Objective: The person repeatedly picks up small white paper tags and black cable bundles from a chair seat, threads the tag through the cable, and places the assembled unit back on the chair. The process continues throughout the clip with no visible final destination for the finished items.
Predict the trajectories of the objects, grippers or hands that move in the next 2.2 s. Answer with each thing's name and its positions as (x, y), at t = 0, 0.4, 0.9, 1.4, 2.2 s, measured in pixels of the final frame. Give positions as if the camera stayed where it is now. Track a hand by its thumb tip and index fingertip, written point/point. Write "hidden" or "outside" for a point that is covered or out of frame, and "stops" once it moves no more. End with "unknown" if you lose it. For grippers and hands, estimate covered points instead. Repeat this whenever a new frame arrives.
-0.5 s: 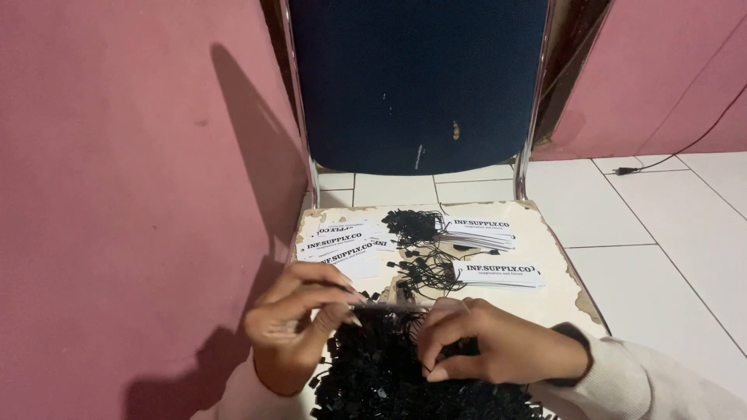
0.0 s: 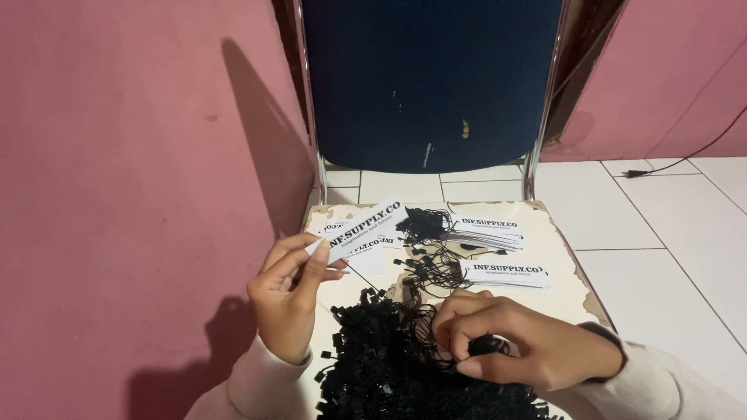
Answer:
white INF.SUPPLY.CO paper tag: (357, 231) (390, 247) (440, 273) (446, 280) (444, 285)
thin black tag string: (362, 276) (390, 285) (414, 286) (442, 288) (440, 286)
left hand: (325, 252)/(332, 257) (356, 269)/(365, 268) (435, 283)/(440, 275) (426, 278)/(440, 276) (428, 286)/(442, 281)
right hand: (456, 366)/(474, 370) (507, 390)/(503, 391) (439, 304)/(427, 285) (463, 287)/(451, 278) (458, 292)/(447, 281)

